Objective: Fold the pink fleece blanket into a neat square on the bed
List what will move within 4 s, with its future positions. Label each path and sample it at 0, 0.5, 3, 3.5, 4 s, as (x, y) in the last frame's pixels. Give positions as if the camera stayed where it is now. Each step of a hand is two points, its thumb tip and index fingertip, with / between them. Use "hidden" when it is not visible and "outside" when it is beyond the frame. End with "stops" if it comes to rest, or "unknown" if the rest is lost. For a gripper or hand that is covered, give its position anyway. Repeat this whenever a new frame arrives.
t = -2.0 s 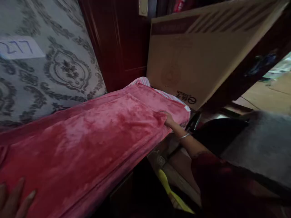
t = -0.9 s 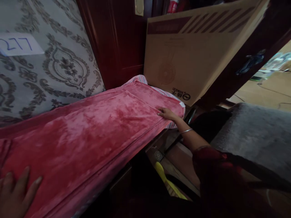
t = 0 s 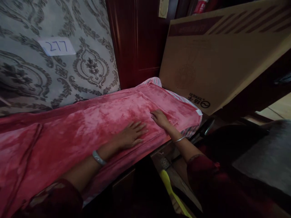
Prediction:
pink fleece blanket: (89, 136) (87, 134) hidden (97, 134) (104, 131)
right hand: (152, 116)/(149, 112) (147, 101)/(145, 100) unknown

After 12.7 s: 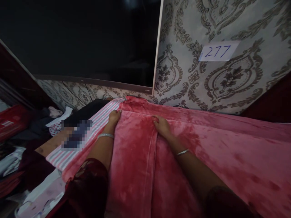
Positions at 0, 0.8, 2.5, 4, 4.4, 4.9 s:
pink fleece blanket: (191, 160) (191, 162) (196, 172) (211, 179) (208, 177) (207, 178)
right hand: (154, 120)/(151, 115) (151, 119)/(151, 113) (149, 121)/(153, 113) (157, 190)/(150, 177) (156, 197)/(145, 186) (154, 193)/(145, 187)

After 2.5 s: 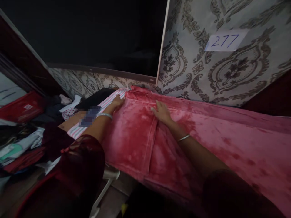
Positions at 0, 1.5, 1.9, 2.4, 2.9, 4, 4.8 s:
pink fleece blanket: (189, 151) (200, 156) (198, 155) (197, 155) (199, 152) (189, 147) (183, 146)
right hand: (151, 109)/(155, 102) (154, 159)/(149, 151) (153, 163)/(145, 155) (151, 161)/(145, 157) (153, 140)/(148, 139) (160, 106)/(158, 108) (157, 107)/(156, 101)

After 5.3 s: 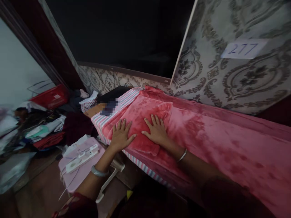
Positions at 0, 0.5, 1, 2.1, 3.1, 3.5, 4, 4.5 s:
left hand: (136, 134)/(132, 122) (144, 108)/(143, 102) (150, 107)/(148, 101) (150, 101)/(148, 97) (145, 111)/(145, 106) (139, 125)/(140, 115) (137, 120)/(139, 113) (180, 123)/(180, 114)
right hand: (143, 131)/(147, 118) (153, 107)/(157, 100) (156, 109)/(164, 104) (157, 109)/(164, 104) (149, 122)/(157, 113) (142, 140)/(148, 125) (157, 156)/(158, 138) (290, 177)/outside

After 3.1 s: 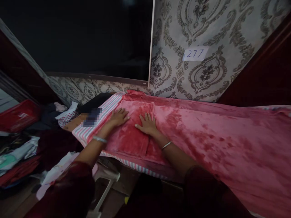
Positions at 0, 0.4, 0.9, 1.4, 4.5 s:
left hand: (129, 116)/(128, 111) (125, 130)/(125, 121) (123, 126)/(123, 119) (161, 120)/(160, 113) (185, 106)/(181, 93)
right hand: (134, 126)/(140, 116) (129, 144)/(134, 129) (145, 155)/(144, 139) (238, 142)/(239, 132) (192, 156)/(183, 140)

